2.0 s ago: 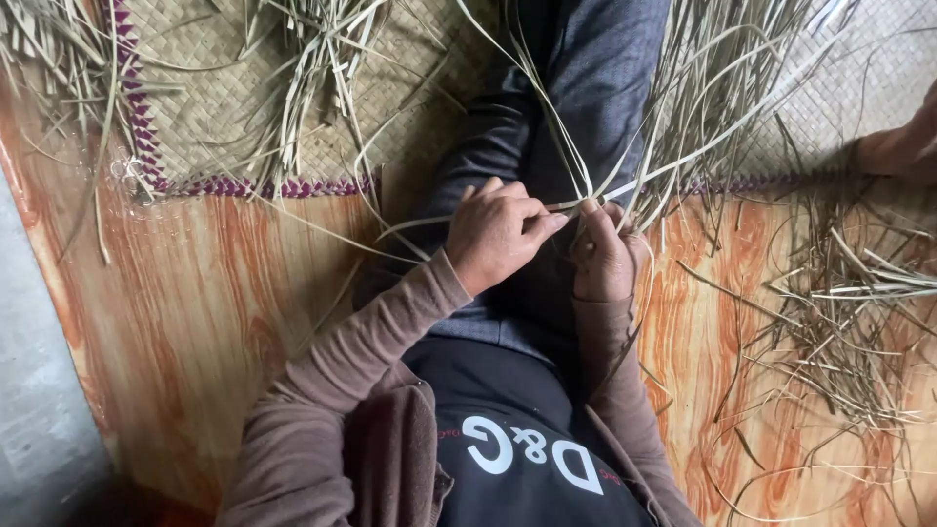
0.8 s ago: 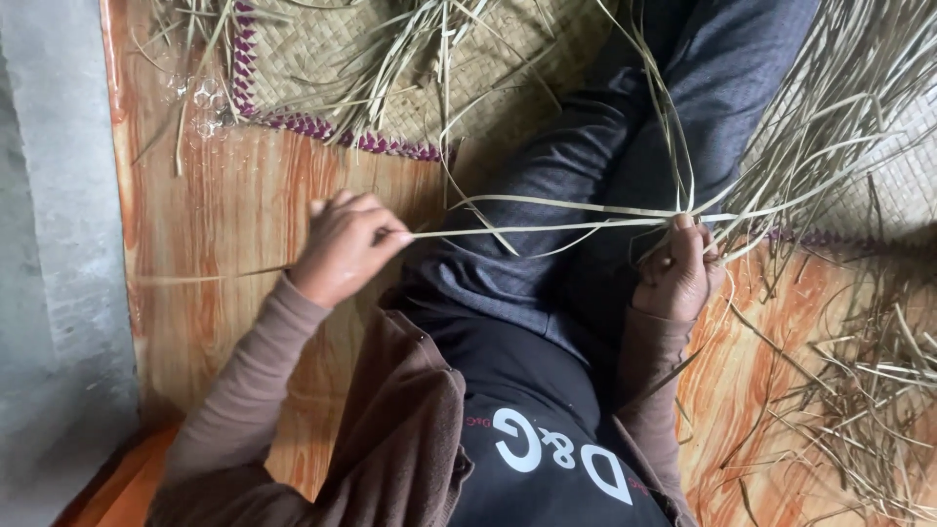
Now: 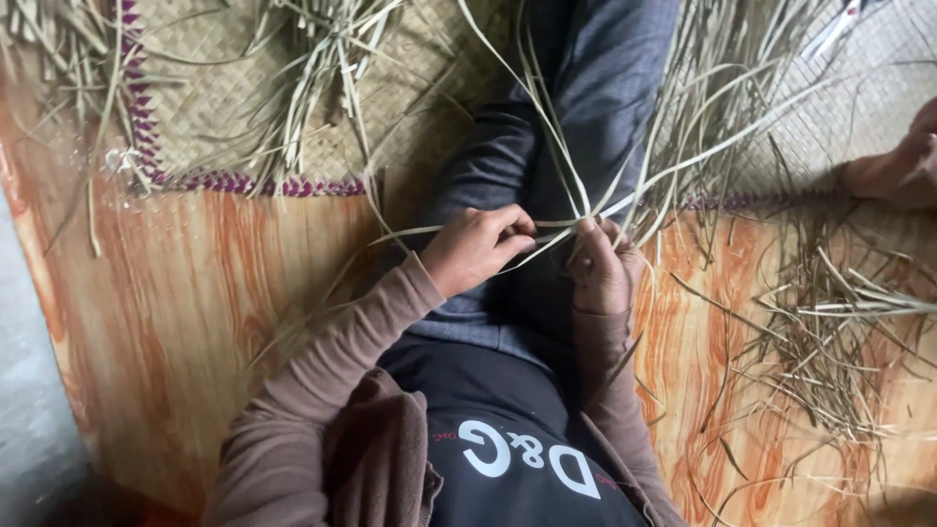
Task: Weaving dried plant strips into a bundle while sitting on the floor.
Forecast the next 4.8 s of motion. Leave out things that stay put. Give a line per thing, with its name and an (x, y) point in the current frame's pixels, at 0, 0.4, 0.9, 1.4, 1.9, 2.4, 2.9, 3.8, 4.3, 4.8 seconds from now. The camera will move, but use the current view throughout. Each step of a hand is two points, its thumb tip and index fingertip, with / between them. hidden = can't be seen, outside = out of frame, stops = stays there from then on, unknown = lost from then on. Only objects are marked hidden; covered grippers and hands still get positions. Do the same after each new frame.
knotted bundle of dried plant strips: (586, 221) (583, 220) (580, 219) (579, 219) (573, 231) (564, 229) (558, 235) (568, 232) (584, 239) (571, 235)
left hand: (530, 243)/(531, 234) (529, 248)/(541, 245) (389, 147)/(430, 47) (488, 232)/(510, 188) (530, 218)/(552, 216) (557, 216)/(553, 204) (559, 199)/(553, 199) (583, 208)/(581, 212) (597, 280)/(594, 227) (615, 148)/(635, 152)
right hand: (590, 223)/(596, 225) (584, 223)/(587, 235) (583, 226)/(586, 230) (581, 220)/(586, 235) (572, 233)/(573, 249) (551, 237)/(557, 249) (546, 245)/(554, 252) (550, 242)/(555, 247) (541, 248)/(551, 247) (539, 251)/(552, 253)

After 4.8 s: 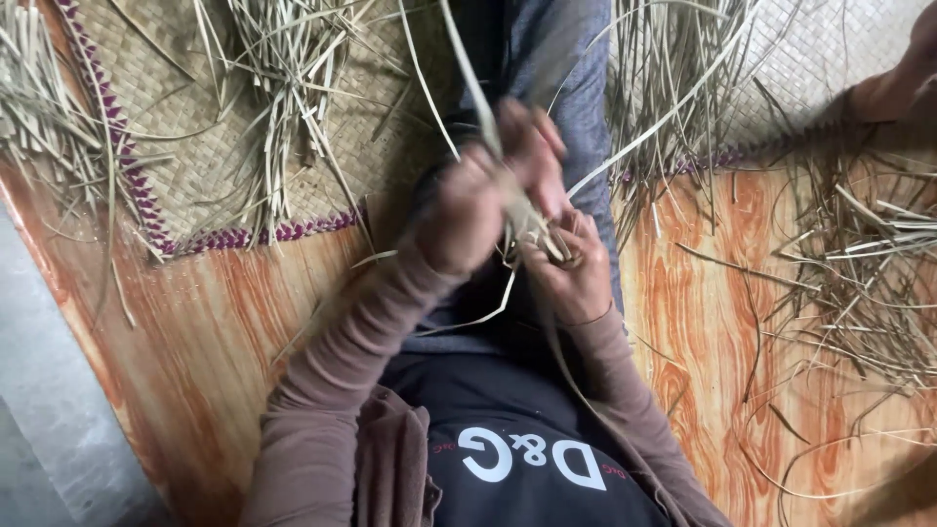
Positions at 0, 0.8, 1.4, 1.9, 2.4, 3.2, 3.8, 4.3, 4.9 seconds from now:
knotted bundle of dried plant strips: (536, 234) (549, 234) (562, 234) (545, 240) (533, 240) (526, 254) (527, 258) (555, 276) (546, 277)
left hand: (536, 148)/(559, 148) (579, 258)/(589, 253) (568, 324)/(608, 237) (567, 289)/(585, 236) (534, 179)/(543, 238) (523, 192)/(533, 246) (488, 171)/(522, 226) (500, 185)/(539, 239) (501, 315)/(579, 211)
right hand: (521, 252)/(536, 252) (517, 259)/(536, 246) (523, 275)/(535, 232) (527, 278)/(538, 262) (529, 279)/(536, 274) (527, 307)/(537, 253) (524, 305)/(597, 225) (520, 295)/(551, 264) (533, 288)/(530, 261)

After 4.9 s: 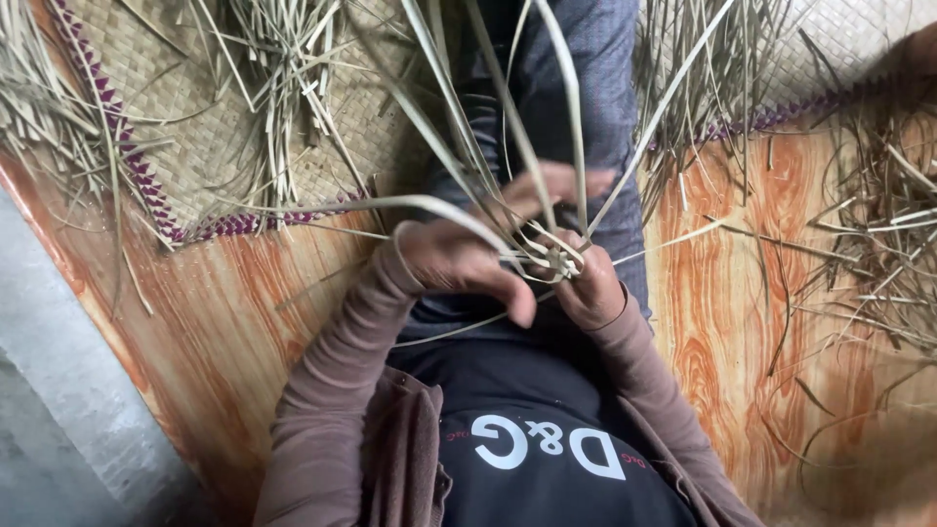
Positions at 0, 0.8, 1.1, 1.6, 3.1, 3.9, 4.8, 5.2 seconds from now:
knotted bundle of dried plant strips: (561, 261) (556, 253) (549, 250) (547, 249) (556, 260) (570, 269) (543, 256) (529, 249)
left hand: (508, 311)/(596, 195) (493, 181)/(518, 231) (535, 216)/(536, 262) (567, 251)/(558, 257) (559, 266)/(571, 264) (556, 296)/(541, 284) (543, 285)/(518, 277) (519, 264)/(515, 255)
right hand: (549, 266)/(545, 239) (532, 267)/(538, 252) (561, 270)/(541, 270) (542, 290)/(538, 240) (545, 285)/(548, 248) (555, 281)/(550, 249) (541, 271)/(533, 237) (525, 261)/(524, 244)

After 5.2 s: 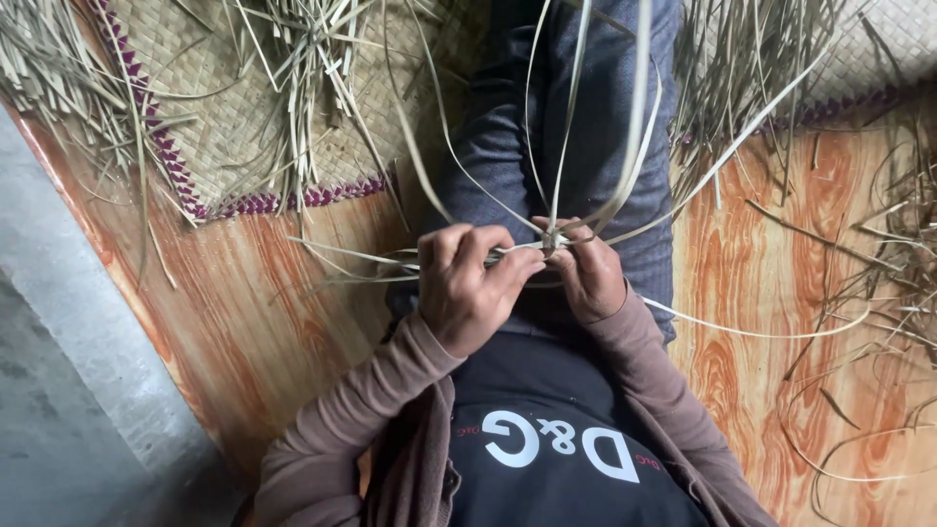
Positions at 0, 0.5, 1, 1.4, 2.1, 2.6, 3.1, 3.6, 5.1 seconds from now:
knotted bundle of dried plant strips: (552, 240) (547, 239) (517, 230) (536, 258) (640, 247) (697, 287) (594, 243) (600, 251) (588, 240)
left hand: (540, 255)/(536, 246) (555, 311)/(534, 275) (537, 202)/(549, 203) (389, 129)/(429, 157) (594, 220)/(585, 207) (677, 207)/(629, 196) (355, 89)/(313, 113) (528, 264)/(551, 223) (582, 249)/(573, 239)
right hand: (547, 251)/(547, 234) (545, 251)/(538, 230) (519, 250)/(531, 238) (544, 264)/(545, 244) (577, 380)/(590, 357) (780, 337)/(820, 308) (694, 300)/(696, 282) (585, 291)/(620, 228) (595, 251)/(593, 245)

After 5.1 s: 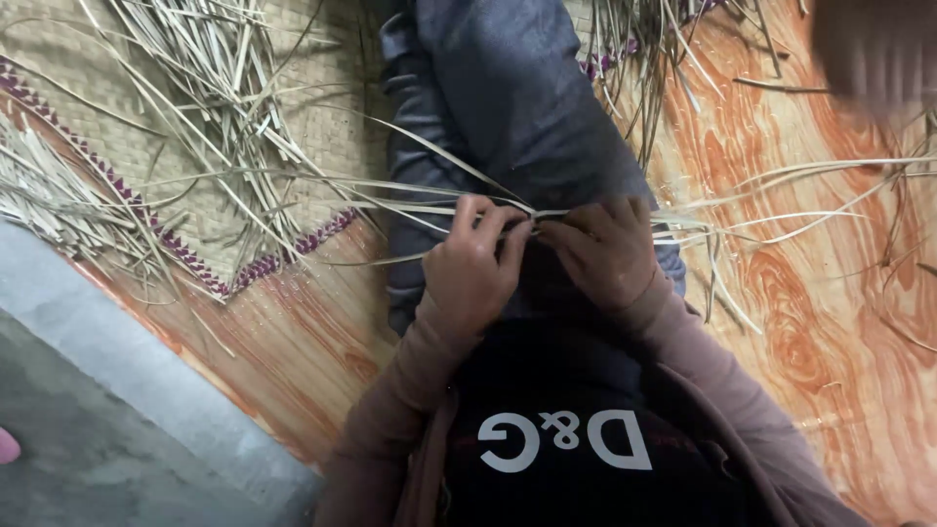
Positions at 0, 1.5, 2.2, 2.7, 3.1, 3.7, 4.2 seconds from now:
left hand: (529, 229)/(519, 221) (507, 217)/(513, 213) (509, 217)/(514, 212) (516, 214)/(524, 210) (518, 213)/(525, 208) (523, 212)/(529, 205) (528, 206)/(531, 197)
right hand: (543, 227)/(539, 221) (541, 228)/(525, 189) (560, 215)/(557, 192) (568, 224)/(556, 222) (567, 227)/(562, 224) (554, 232)/(563, 231) (546, 231)/(562, 227)

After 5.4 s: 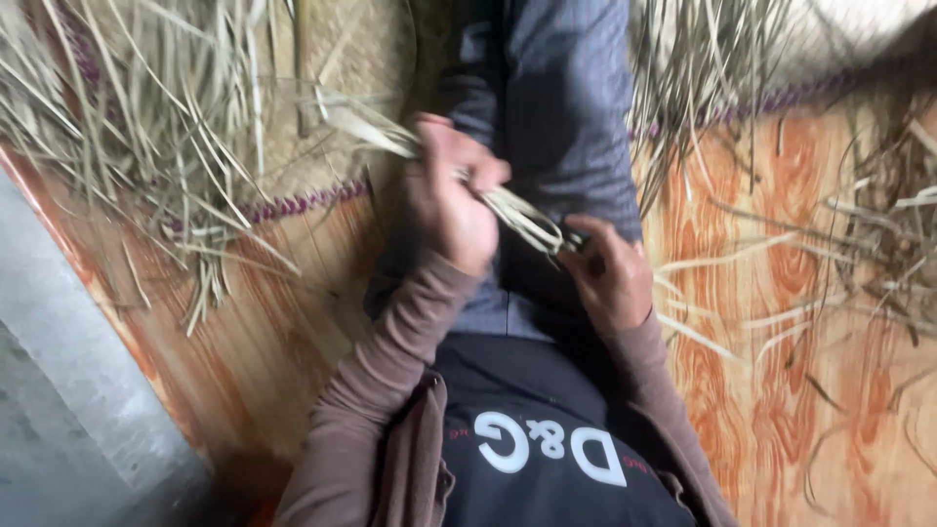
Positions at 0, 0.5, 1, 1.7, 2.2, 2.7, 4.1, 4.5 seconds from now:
knotted bundle of dried plant strips: (553, 240) (557, 241) (557, 218) (556, 215) (564, 223) (582, 221) (563, 302) (563, 302)
left hand: (432, 126)/(458, 128) outside unknown
right hand: (560, 255)/(574, 221) (551, 257)/(575, 246) (571, 239)/(554, 248) (572, 237)/(557, 245) (563, 266)/(573, 251) (681, 359)/(662, 380) (582, 159)/(590, 105) (591, 176)/(581, 130)

